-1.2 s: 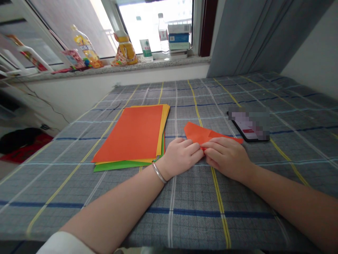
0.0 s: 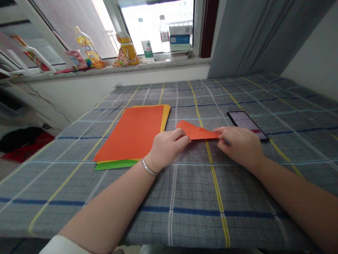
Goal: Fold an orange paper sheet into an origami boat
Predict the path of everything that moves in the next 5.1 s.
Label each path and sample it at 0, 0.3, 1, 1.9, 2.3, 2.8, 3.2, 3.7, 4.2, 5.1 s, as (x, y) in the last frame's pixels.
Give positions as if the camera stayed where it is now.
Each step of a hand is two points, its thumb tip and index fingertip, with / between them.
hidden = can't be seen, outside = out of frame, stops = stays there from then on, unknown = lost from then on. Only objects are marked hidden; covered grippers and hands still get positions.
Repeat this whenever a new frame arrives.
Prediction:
left hand: (189, 141)/(185, 141) (188, 139)/(183, 140) (192, 145)/(189, 142) (201, 152)/(197, 151) (198, 150)/(195, 149) (190, 146)/(189, 145) (183, 144)/(184, 142) (189, 147)/(189, 135) (190, 148)/(194, 136) (185, 135)/(172, 121)
right hand: (224, 138)/(220, 141) (224, 137)/(221, 138) (211, 144)/(211, 145) (204, 151)/(207, 155) (206, 148)/(207, 151) (211, 144)/(210, 149) (214, 142)/(213, 146) (205, 154)/(198, 146) (216, 137)/(212, 128) (214, 147)/(205, 143)

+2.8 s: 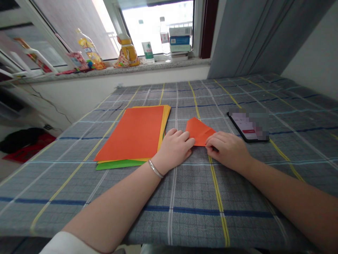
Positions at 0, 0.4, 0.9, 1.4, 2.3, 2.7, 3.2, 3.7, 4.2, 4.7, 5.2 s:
folded orange paper sheet: (202, 135) (201, 133) (198, 136) (203, 138) (197, 139) (194, 148) (200, 143) stops
left hand: (190, 146)/(189, 145) (183, 144)/(184, 142) (189, 147)/(189, 135) (190, 148)/(194, 136) (185, 135)/(172, 122) (187, 133)/(179, 120) (196, 159)/(198, 141) (197, 158)/(197, 149) (195, 155)/(197, 150) (197, 155)/(197, 148) (187, 142)/(186, 143)
right hand: (211, 144)/(210, 149) (214, 142)/(213, 146) (205, 154)/(198, 146) (216, 137)/(212, 128) (214, 147)/(205, 143) (215, 144)/(206, 143) (212, 147)/(210, 146) (212, 156)/(207, 149) (214, 156)/(209, 152) (218, 144)/(215, 146) (219, 139)/(219, 141)

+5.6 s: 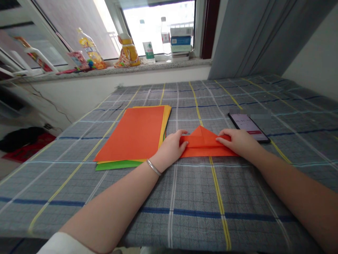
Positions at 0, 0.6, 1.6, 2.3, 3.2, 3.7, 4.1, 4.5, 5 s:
folded orange paper sheet: (203, 143) (201, 143) (203, 143) (203, 140) (205, 141) (201, 139) (201, 139) (201, 139) (200, 136)
left hand: (186, 142)/(187, 133) (190, 151)/(192, 151) (185, 140)/(181, 143) (209, 168)/(212, 147) (202, 156)/(208, 145) (197, 154)/(202, 141) (200, 155)/(203, 141) unknown
right hand: (218, 138)/(219, 139) (210, 150)/(203, 150) (217, 139)/(223, 142) (218, 139)/(222, 142) (222, 136)/(225, 138) (223, 132)/(221, 135) (222, 137)/(228, 139) (225, 132)/(225, 131) (206, 151)/(201, 143)

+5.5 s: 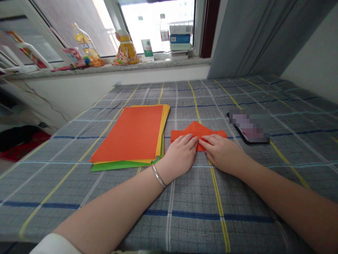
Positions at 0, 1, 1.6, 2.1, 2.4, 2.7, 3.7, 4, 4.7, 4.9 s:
folded orange paper sheet: (198, 135) (198, 136) (198, 137) (198, 137) (198, 137) (198, 137) (197, 137) (198, 137) (202, 132) (201, 126)
left hand: (196, 152)/(198, 143) (195, 153)/(193, 146) (196, 153)/(187, 148) (196, 152)/(181, 150) (195, 151)/(178, 150) (193, 151)/(176, 150) (195, 155)/(180, 136) (192, 151)/(178, 131) (197, 151)/(194, 127) (189, 139)/(195, 126)
right hand: (206, 150)/(199, 141) (207, 150)/(206, 144) (208, 150)/(210, 147) (212, 149)/(218, 149) (214, 149)/(221, 150) (217, 149)/(228, 152) (209, 156)/(215, 137) (212, 148)/(222, 128) (221, 130)/(215, 118) (215, 140)/(212, 117)

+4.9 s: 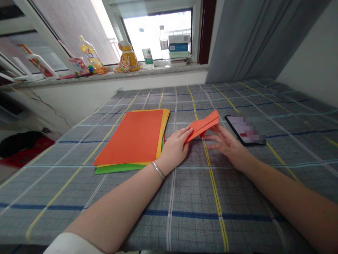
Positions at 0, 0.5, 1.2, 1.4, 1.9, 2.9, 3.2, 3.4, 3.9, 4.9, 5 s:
folded orange paper sheet: (199, 128) (194, 131) (201, 137) (202, 137) (201, 145) (199, 142) stops
left hand: (188, 142)/(194, 129) (193, 135)/(194, 128) (177, 131)/(178, 123) (178, 132)/(175, 120) (182, 148)/(185, 136) (183, 147)/(180, 151) (181, 145)/(180, 145) (181, 145)/(179, 145) (195, 151)/(192, 148) (189, 148)/(186, 150) (184, 146)/(180, 148)
right hand: (212, 142)/(209, 120) (204, 144)/(198, 129) (215, 139)/(207, 132) (216, 136)/(207, 128) (214, 143)/(210, 135) (219, 147)/(216, 150) (219, 142)/(219, 144) (218, 142)/(222, 146) (223, 146)/(224, 148) (214, 146)/(212, 148) (213, 143)/(213, 145)

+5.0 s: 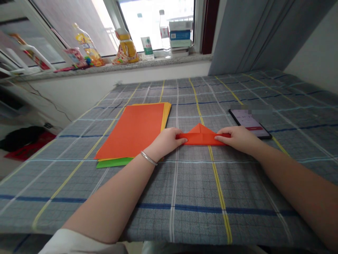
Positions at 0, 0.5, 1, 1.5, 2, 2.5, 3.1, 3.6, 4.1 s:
left hand: (186, 140)/(181, 142) (187, 140)/(184, 142) (183, 141)/(178, 143) (181, 141)/(177, 143) (182, 141)/(178, 141) (181, 142)/(176, 139) (197, 154)/(206, 144) (202, 162)/(206, 143) (203, 161)/(207, 144)
right hand: (216, 137)/(216, 140) (210, 139)/(207, 131) (201, 136)/(202, 135) (201, 135)/(205, 136) (201, 136)/(205, 137) (201, 137)/(206, 137) (201, 135)/(206, 137) (216, 135)/(212, 135) (216, 135)/(211, 135)

